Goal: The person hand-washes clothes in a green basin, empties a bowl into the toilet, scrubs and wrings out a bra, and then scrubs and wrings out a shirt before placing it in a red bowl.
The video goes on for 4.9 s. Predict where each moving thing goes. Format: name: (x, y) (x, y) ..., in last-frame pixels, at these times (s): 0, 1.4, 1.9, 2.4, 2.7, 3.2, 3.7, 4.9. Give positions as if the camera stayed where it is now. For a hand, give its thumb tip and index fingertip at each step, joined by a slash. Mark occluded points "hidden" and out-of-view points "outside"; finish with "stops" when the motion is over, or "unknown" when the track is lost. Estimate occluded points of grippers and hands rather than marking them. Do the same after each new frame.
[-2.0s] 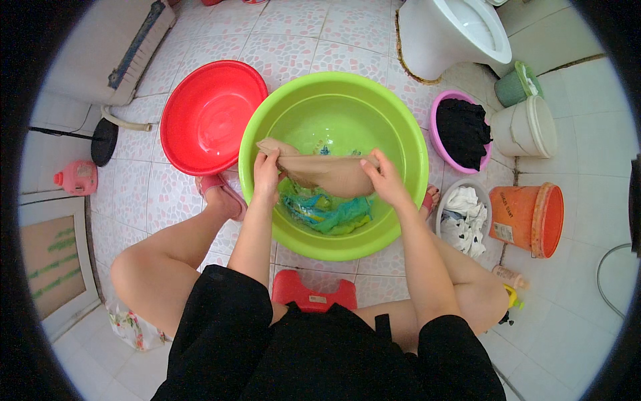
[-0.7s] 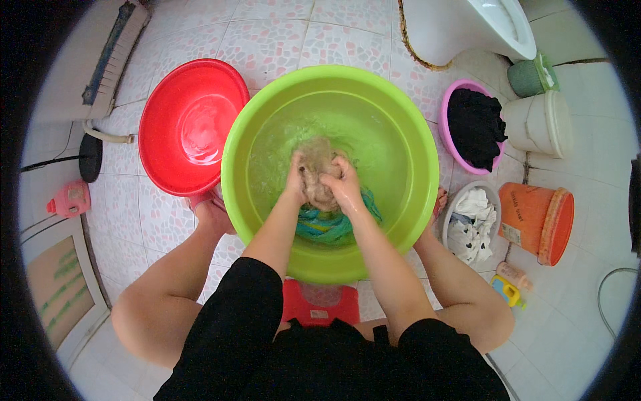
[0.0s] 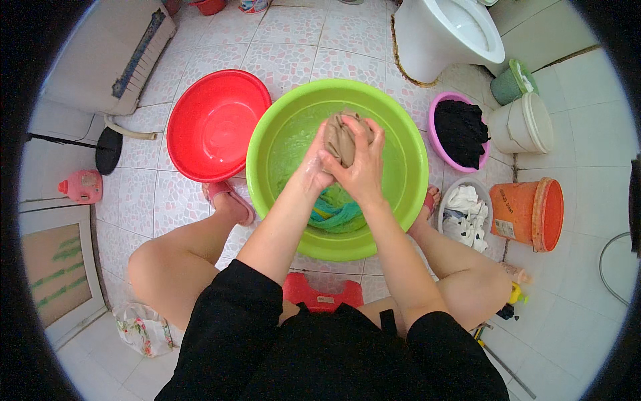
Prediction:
beige bra: (342, 140) (329, 162) (327, 177) (333, 158) (357, 140) (372, 105) (383, 118) (338, 161)
left hand: (329, 119)/(352, 120) (316, 168)/(302, 147) (313, 182)/(299, 166) (307, 132)/(337, 138) (319, 120)/(347, 124) (366, 79)/(385, 93) (379, 85)/(383, 104) (321, 163)/(306, 146)
right hand: (326, 152)/(350, 120) (343, 174)/(359, 150) (354, 180)/(370, 163) (332, 158)/(337, 147) (379, 128)/(392, 112) (347, 118)/(383, 95) (394, 100)/(379, 114) (337, 159)/(348, 141)

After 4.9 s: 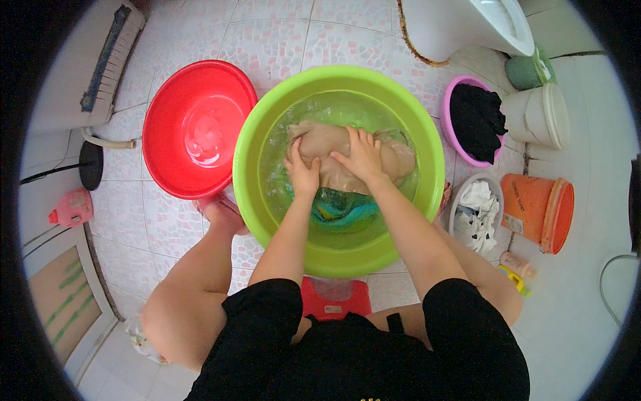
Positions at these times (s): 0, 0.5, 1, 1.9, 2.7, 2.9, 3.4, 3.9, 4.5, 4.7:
beige bra: (339, 155) (344, 158) (338, 159) (356, 151) (343, 159) (331, 159) (370, 144) (369, 141) (368, 152) (357, 146)
left hand: (319, 158)/(301, 140) (321, 157)/(313, 151) (330, 136)/(340, 133) (329, 126)/(335, 129) (326, 165)/(308, 152) (320, 156)/(309, 152) (334, 124)/(358, 124) (350, 113)/(375, 119) (356, 114)/(371, 129) (324, 119)/(332, 125)
right hand: (337, 153)/(349, 131) (361, 138)/(360, 133) (314, 170)/(326, 165) (363, 117)/(373, 129) (348, 147)/(358, 142) (344, 149)/(350, 140) (386, 125)/(394, 109) (350, 140)/(372, 124) (368, 119)/(373, 136) (369, 122)/(372, 114)

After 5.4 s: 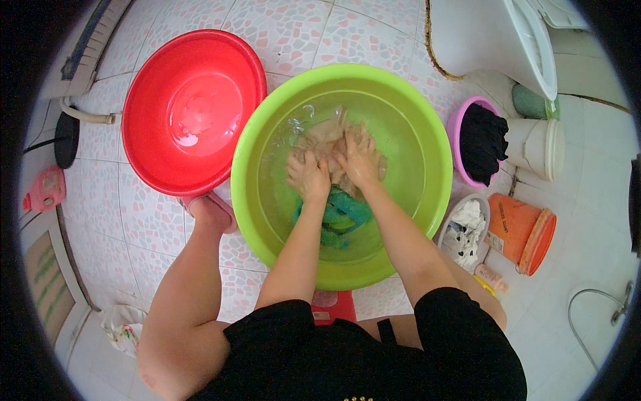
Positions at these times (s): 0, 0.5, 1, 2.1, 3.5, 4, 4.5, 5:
beige bra: (334, 150) (340, 168) (389, 160) (380, 173) (322, 156) (324, 162) (350, 146) (363, 159)
left hand: (322, 159)/(306, 144) (321, 140)/(326, 141) (357, 130)/(385, 132) (378, 119)/(386, 139) (322, 169)/(298, 146) (309, 133)/(338, 133) (330, 140)/(349, 139) (343, 145)/(325, 131)
right hand: (336, 156)/(347, 130) (345, 156)/(351, 136) (418, 148)/(424, 127) (389, 133)/(392, 139) (354, 158)/(360, 149) (325, 187)/(337, 153) (322, 171)/(331, 171) (401, 137)/(400, 143)

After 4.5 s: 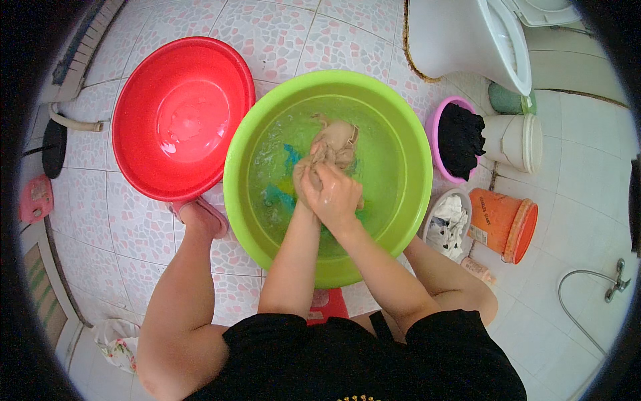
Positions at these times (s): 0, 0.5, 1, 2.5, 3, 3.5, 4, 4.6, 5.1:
beige bra: (334, 148) (346, 160) (330, 142) (404, 179) (405, 181) (395, 193) (410, 212) (407, 196) (386, 171)
left hand: (314, 144)/(332, 142) (327, 147)/(309, 135) (326, 162)/(313, 132) (370, 140)/(387, 141) (386, 152)/(417, 150) (363, 138)/(401, 156) (418, 152)/(426, 153) (432, 173)/(406, 182) (383, 128)/(378, 127)
right hand: (308, 172)/(317, 172) (381, 139)/(381, 144) (345, 156)/(364, 148) (470, 201)/(444, 171) (464, 167)/(417, 143) (403, 222)/(415, 207) (444, 216)/(430, 208) (422, 161)/(418, 167) (439, 156)/(411, 145)

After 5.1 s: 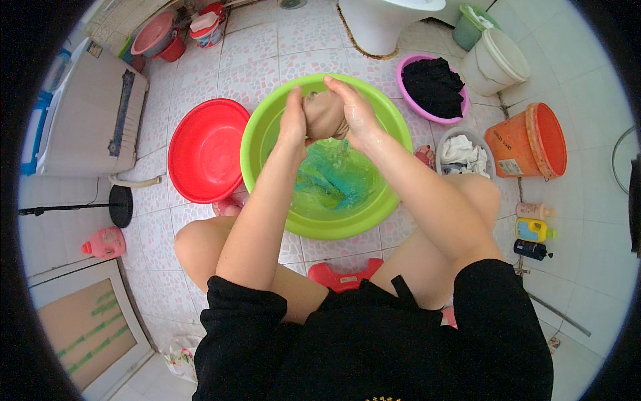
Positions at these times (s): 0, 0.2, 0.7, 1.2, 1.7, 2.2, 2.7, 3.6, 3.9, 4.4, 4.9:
beige bra: (324, 114) (324, 120) (326, 117) (326, 141) (329, 156) (321, 148) (325, 140) (329, 134) (330, 136) (330, 143) (334, 155)
left hand: (301, 90)/(312, 94) (295, 107)/(305, 110) (287, 121)/(286, 116) (312, 148)/(302, 129) (321, 164)/(307, 150) (299, 149)/(298, 153) (291, 140)/(313, 131) (315, 118)/(327, 118) (317, 121)/(327, 122) (297, 139)/(281, 135) (329, 159)/(317, 140)
right hand: (336, 81)/(329, 90) (350, 89)/(348, 101) (357, 91)/(352, 99) (356, 135)/(377, 128) (356, 151)/(363, 145) (329, 144)/(331, 138) (327, 120)/(327, 117) (320, 126)/(329, 128) (324, 127)/(329, 133) (360, 137)/(374, 129) (358, 154)/(369, 150)

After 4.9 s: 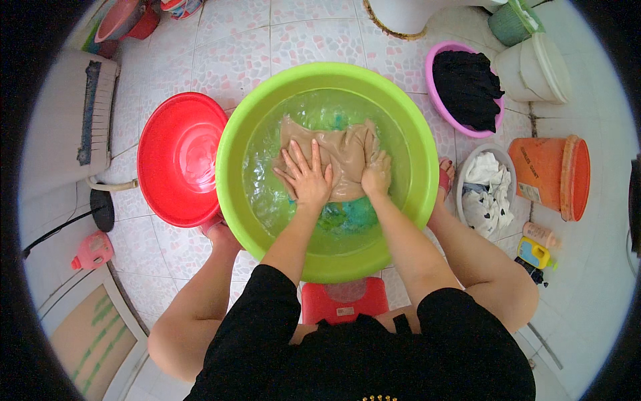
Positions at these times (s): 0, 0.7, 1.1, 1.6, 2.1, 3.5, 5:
beige bra: (335, 158) (332, 165) (350, 154) (313, 145) (301, 137) (317, 112) (348, 162)
left hand: (330, 165)/(316, 142) (323, 168)/(311, 147) (325, 143)/(314, 134) (288, 130)/(327, 120) (217, 115)/(295, 92) (279, 69)/(320, 67) (312, 100)/(339, 88)
right hand: (365, 157)/(378, 152) (362, 157)/(375, 147) (372, 138)/(371, 134) (316, 174)/(306, 134) (355, 84)/(382, 56) (293, 175)/(296, 121) (315, 235)/(314, 178)

